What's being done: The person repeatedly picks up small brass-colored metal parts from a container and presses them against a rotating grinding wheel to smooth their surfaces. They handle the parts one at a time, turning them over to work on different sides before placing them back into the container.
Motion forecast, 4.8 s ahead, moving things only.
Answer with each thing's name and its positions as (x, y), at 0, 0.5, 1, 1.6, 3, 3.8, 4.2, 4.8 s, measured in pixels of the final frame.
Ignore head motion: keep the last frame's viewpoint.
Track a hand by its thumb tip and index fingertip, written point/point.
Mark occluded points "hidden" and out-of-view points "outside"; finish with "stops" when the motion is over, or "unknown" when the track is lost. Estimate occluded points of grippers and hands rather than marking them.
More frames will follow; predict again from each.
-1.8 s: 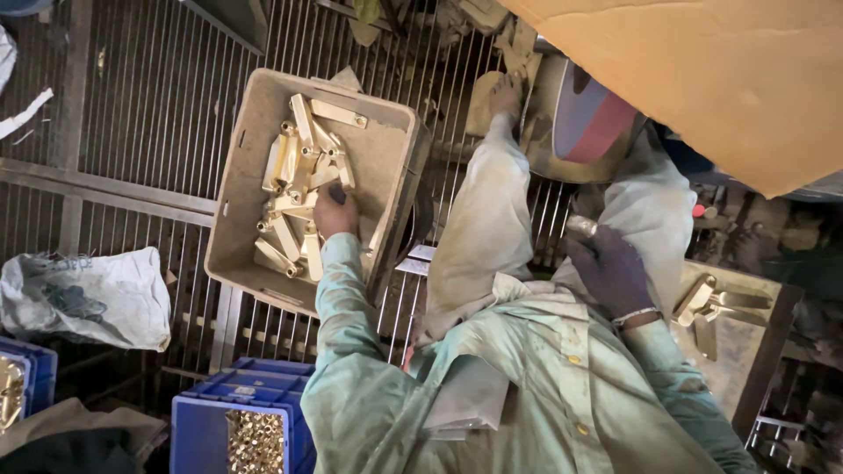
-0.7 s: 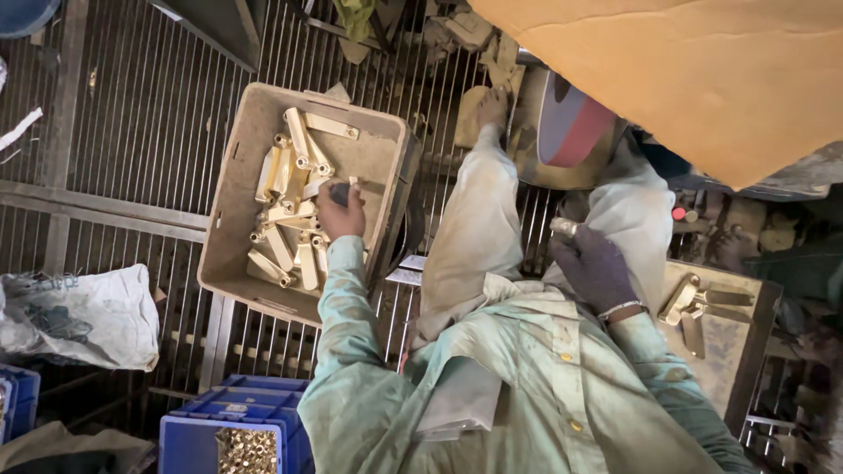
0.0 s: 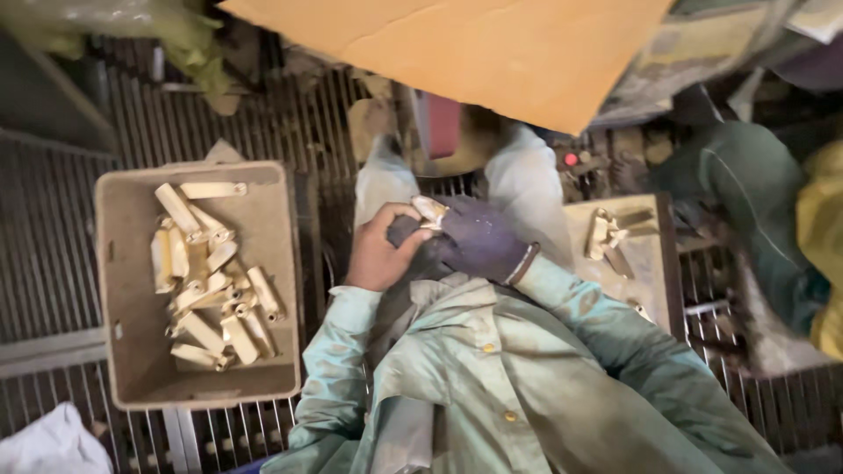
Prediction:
brass lever handle: (428, 212) (464, 204) (448, 206) (450, 195) (443, 167) (438, 162) (441, 165) (450, 206)
small dark grey pad: (402, 230) (416, 206) (414, 205) (427, 201) hidden hidden hidden (420, 200)
left hand: (425, 229)/(408, 214) (425, 204)/(429, 187) (414, 185)/(426, 180) (426, 178)/(439, 174) (420, 165)/(431, 162) (416, 154)/(431, 155) (419, 158)/(435, 156) (420, 184)/(430, 170)
right hand: (434, 244)/(427, 203) (505, 192)/(497, 173) (471, 230)/(471, 204) (451, 224)/(458, 198) (439, 169)/(451, 165) (426, 157)/(436, 157) (432, 171)/(447, 168) (462, 249)/(468, 210)

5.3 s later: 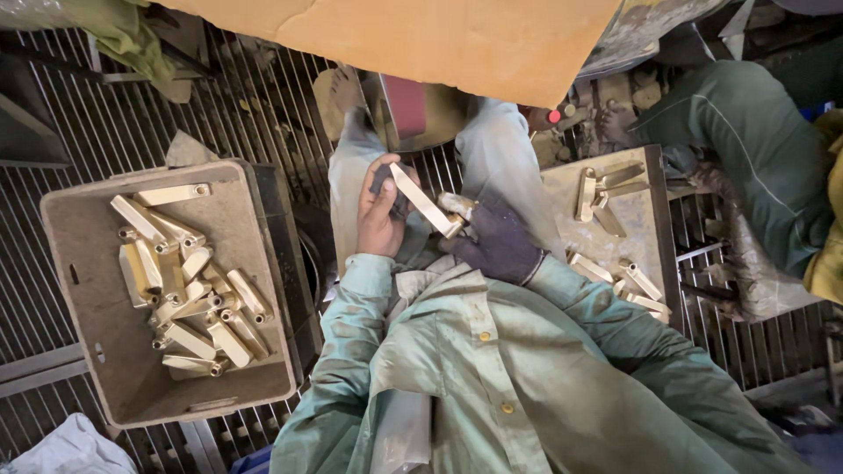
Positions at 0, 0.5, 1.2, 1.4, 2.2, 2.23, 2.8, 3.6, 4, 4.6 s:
brass lever handle: (421, 200) (429, 195) (423, 165) (419, 157) (412, 144) (412, 145) (415, 149) (419, 155) (436, 205) (439, 217)
small dark grey pad: (389, 188) (392, 179) (408, 171) hidden hidden hidden hidden hidden (393, 187) (386, 197)
left hand: (389, 180)/(396, 157) (407, 172)/(407, 160) (406, 151)/(417, 148) (403, 146)/(413, 141) (393, 131)/(410, 133) (393, 131)/(410, 132) (388, 111)/(410, 110) (399, 130)/(411, 132) (393, 178)/(404, 163) (400, 186)/(402, 178)
right hand: (446, 246)/(449, 199) (445, 232)/(431, 185) (437, 174)/(413, 177) (433, 164)/(413, 160) (417, 135)/(404, 134) (416, 135)/(403, 134) (407, 126)/(400, 123) (429, 157)/(411, 153) (449, 213)/(427, 211) (467, 211)/(435, 217)

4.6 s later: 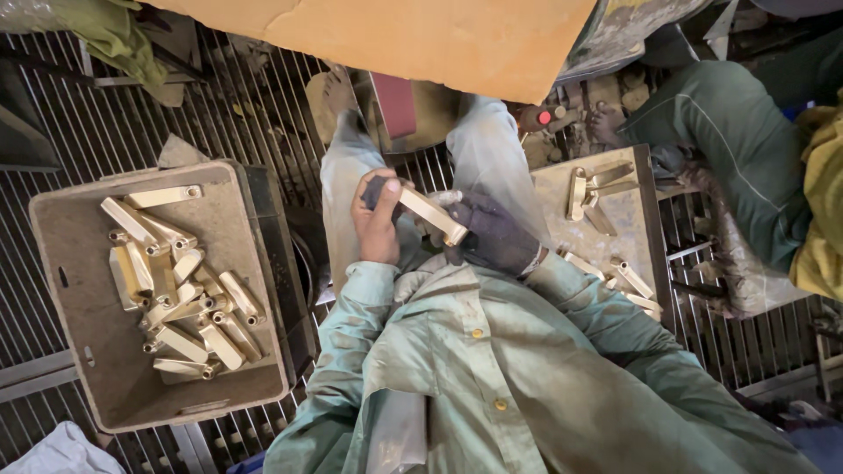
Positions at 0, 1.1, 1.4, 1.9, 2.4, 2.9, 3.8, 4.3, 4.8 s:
brass lever handle: (429, 212) (440, 177) (416, 180) (412, 167) (408, 158) (409, 158) (412, 161) (410, 161) (409, 152)
small dark grey pad: (377, 194) (396, 210) (392, 184) (389, 170) (388, 165) hidden hidden hidden hidden
left hand: (390, 182)/(393, 175) (405, 200)/(409, 200) (406, 178)/(410, 159) (400, 161)/(403, 146) (398, 153)/(403, 148) (394, 144)/(402, 151) (401, 155)/(406, 148) (400, 155)/(402, 149) (396, 140)/(404, 143)
right hand: (456, 205)/(426, 212) (438, 206)/(436, 195) (424, 211)/(417, 201) (418, 203)/(418, 185) (408, 186)/(406, 180) (406, 155)/(404, 165) (414, 190)/(415, 184) (409, 192)/(408, 183) (406, 146)/(400, 156)

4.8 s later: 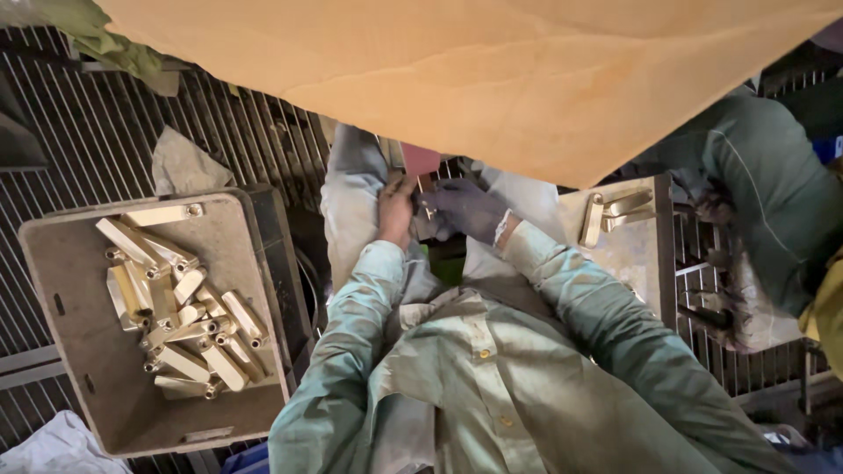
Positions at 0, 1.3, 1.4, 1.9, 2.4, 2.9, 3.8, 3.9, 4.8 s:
brass lever handle: (427, 192) (448, 246) (447, 250) (437, 246) (434, 239) (431, 205) (428, 201) (426, 199) (427, 209)
small dark grey pad: hidden (419, 253) (416, 254) (407, 243) (411, 240) (408, 208) hidden hidden hidden
left hand: (413, 173)/(421, 175) (439, 250)/(440, 237) (435, 252)/(440, 236) (430, 250)/(422, 219) (434, 247)/(426, 211) (427, 212)/(422, 186) (412, 186)/(420, 192) (411, 183)/(417, 184) (413, 190)/(416, 193)
right hand: (427, 196)/(419, 203) (450, 297)/(438, 273) (456, 300)/(440, 282) (445, 285)/(436, 262) (438, 276)/(434, 247) (433, 242)/(431, 226) (427, 209)/(423, 219) (423, 199)/(419, 209) (429, 238)/(429, 240)

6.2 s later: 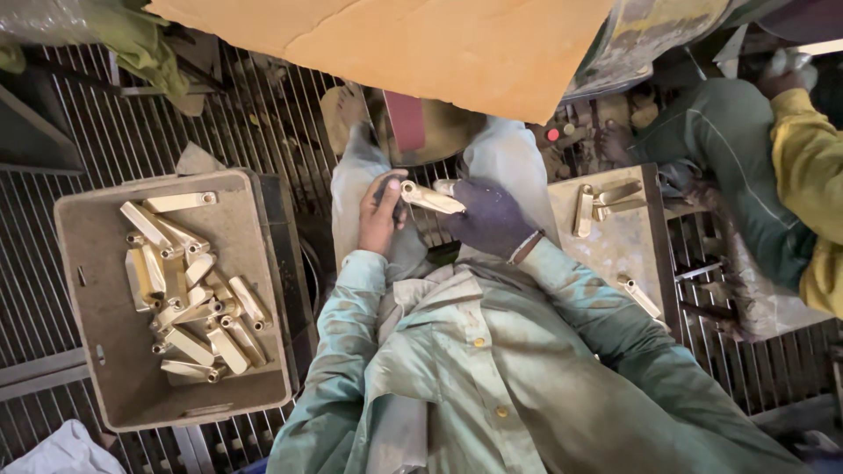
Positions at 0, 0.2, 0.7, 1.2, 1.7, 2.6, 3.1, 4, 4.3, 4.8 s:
brass lever handle: (432, 199) (433, 193) (444, 189) (445, 170) (438, 157) (421, 157) (424, 157) (458, 195) (465, 208) (468, 209)
small dark grey pad: (389, 196) (390, 191) (402, 181) (417, 181) (420, 179) (420, 177) (420, 174) (404, 197) (406, 205) (409, 206)
left hand: (394, 181)/(405, 176) (395, 181)/(406, 171) (406, 178)/(416, 163) (414, 168)/(424, 161) (411, 161)/(422, 165) (410, 162)/(421, 160) (408, 163)/(420, 164) (400, 192)/(414, 183) (399, 199)/(415, 183) (402, 201)/(418, 185)
right hand: (449, 216)/(450, 194) (454, 211)/(449, 182) (454, 204)/(459, 167) (458, 182)/(458, 153) (453, 160)/(444, 129) (448, 119)/(446, 99) (457, 104)/(456, 85) (473, 202)/(469, 178) (476, 224)/(473, 198) (478, 224)/(478, 196)

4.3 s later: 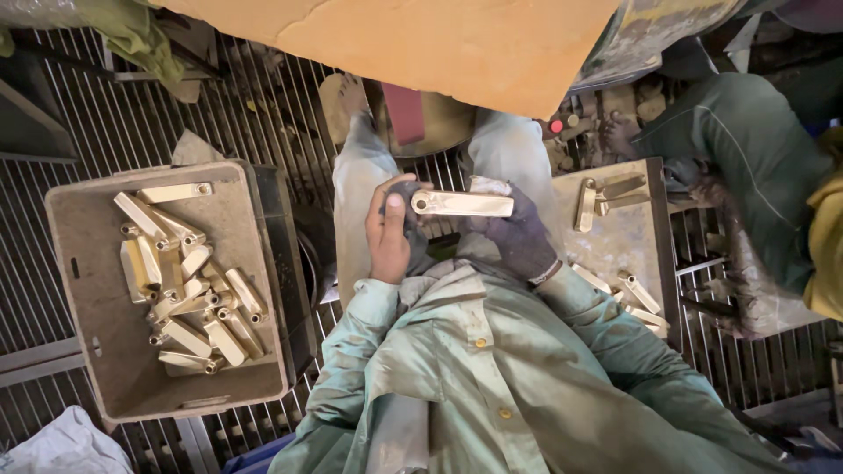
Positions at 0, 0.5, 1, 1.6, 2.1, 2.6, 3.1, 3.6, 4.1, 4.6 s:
brass lever handle: (462, 204) (465, 206) (468, 204) (472, 199) (480, 192) (573, 161) (596, 218) hidden hidden hidden
small dark grey pad: (402, 200) (405, 202) (405, 200) (410, 202) (414, 199) (409, 199) (415, 207) (380, 189) (198, 268) hidden
left hand: (394, 195)/(411, 178) (397, 196)/(414, 180) (399, 196)/(416, 180) (402, 195)/(420, 188) (408, 191)/(421, 187) (428, 206)/(423, 190) (434, 215)/(432, 195) (397, 190)/(386, 174) (221, 256)/(199, 253) (261, 292)/(250, 300)
right hand: (473, 221)/(471, 194) (476, 221)/(476, 191) (475, 217)/(479, 190) (495, 207)/(481, 186) (507, 196)/(492, 184) (601, 178)/(591, 184) (629, 226)/(625, 227) (559, 160)/(559, 159) (500, 158)/(503, 143) (496, 159)/(492, 148)

